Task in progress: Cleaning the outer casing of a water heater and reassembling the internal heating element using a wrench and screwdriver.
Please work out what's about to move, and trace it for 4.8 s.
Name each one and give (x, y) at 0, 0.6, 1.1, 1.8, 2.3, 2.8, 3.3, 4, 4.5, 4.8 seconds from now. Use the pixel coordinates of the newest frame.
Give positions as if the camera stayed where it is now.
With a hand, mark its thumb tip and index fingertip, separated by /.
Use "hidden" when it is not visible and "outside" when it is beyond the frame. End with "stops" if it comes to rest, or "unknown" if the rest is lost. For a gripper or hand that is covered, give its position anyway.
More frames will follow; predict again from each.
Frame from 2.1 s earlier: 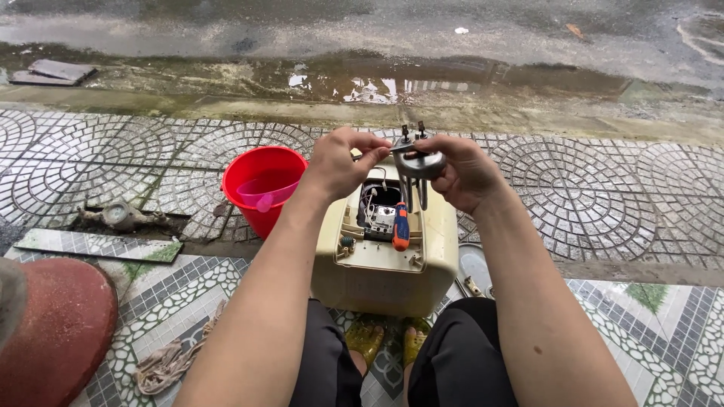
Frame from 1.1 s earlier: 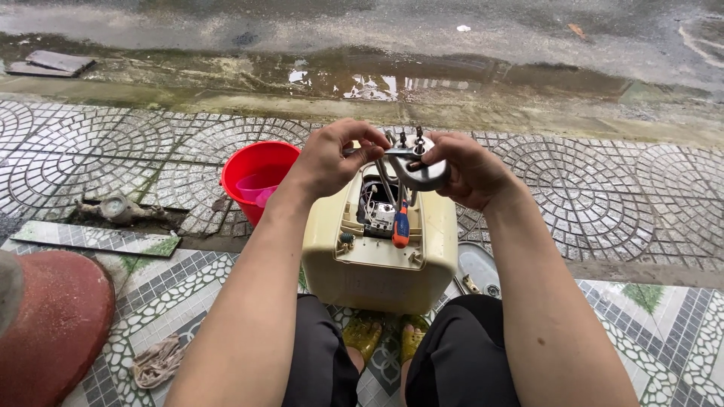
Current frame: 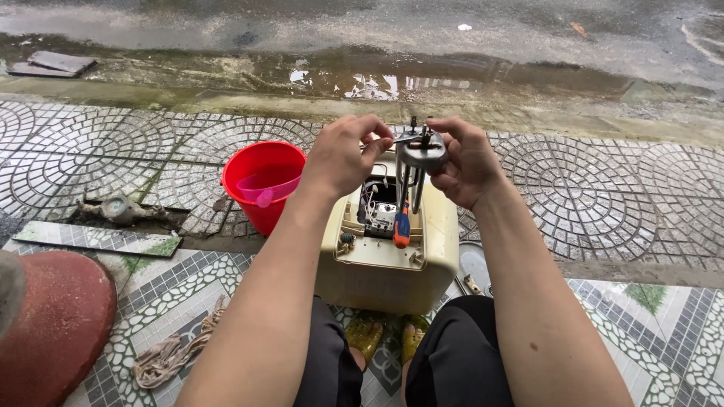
metal heating element with oval flange: (419, 161) (416, 164) (402, 168) (401, 175) (407, 167) (418, 163) (415, 159) (407, 154) (409, 155) (414, 158)
small silver wrench: (393, 141) (392, 145) (378, 152) (376, 162) (380, 152) (390, 152) (388, 149) stops
left hand: (390, 143)/(389, 140) (390, 145)/(388, 145) (376, 154)/(374, 149) (375, 162)/(375, 157) (378, 152)/(378, 144) (388, 157)/(386, 153) (384, 152)/(380, 147) stops
right hand: (428, 116)/(419, 140) (409, 155)/(421, 152) (381, 153)/(402, 160) (378, 181)/(393, 168) (388, 172)/(401, 164) (397, 161)/(418, 158) (391, 161)/(413, 155) (385, 172)/(401, 153) (384, 162)/(401, 155) (390, 143)/(409, 154)

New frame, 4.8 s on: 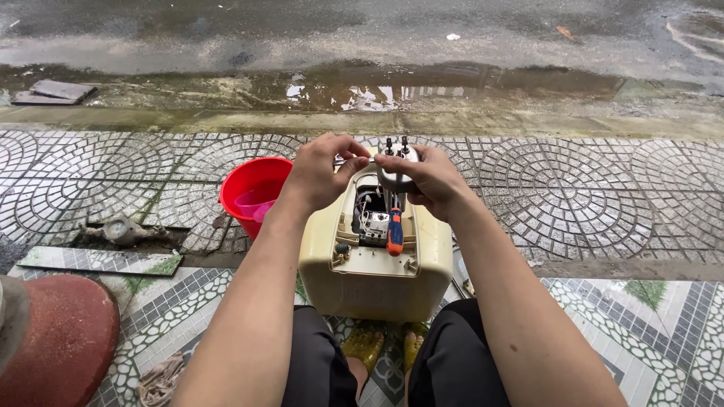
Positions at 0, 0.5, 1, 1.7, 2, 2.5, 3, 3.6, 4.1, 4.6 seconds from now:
left hand: (369, 160)/(365, 156) (369, 166)/(368, 161) (369, 165)/(366, 159) (370, 154)/(368, 148) (369, 166)/(367, 161) (376, 169)/(373, 165) (364, 178)/(365, 173) (362, 146)/(362, 140) (376, 156)/(373, 151) (374, 153)/(373, 148)
right hand: (372, 156)/(393, 166) (385, 179)/(395, 172) (384, 181)/(392, 169) (369, 178)/(389, 165) (376, 183)/(394, 169) (381, 175)/(399, 168) (369, 196)/(390, 178) (375, 182)/(395, 168) (378, 171)/(396, 160) (381, 171)/(400, 159)

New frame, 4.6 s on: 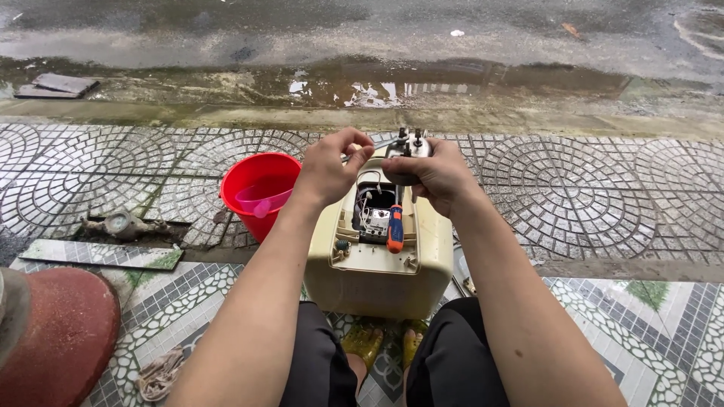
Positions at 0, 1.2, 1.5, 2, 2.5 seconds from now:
metal heating element with oval flange: (408, 158) (391, 170) (393, 167) (396, 158) (402, 155)
small silver wrench: (374, 147) (360, 154) (358, 136) (363, 139) (373, 148)
left hand: (375, 148)/(374, 143) (359, 154)/(357, 146) (357, 137)/(355, 134) (362, 139)/(355, 145) (370, 148)/(363, 150)
right hand: (382, 166)/(400, 155) (382, 189)/(387, 166) (377, 188)/(384, 169) (377, 178)/(389, 152) (379, 174)/(393, 149)

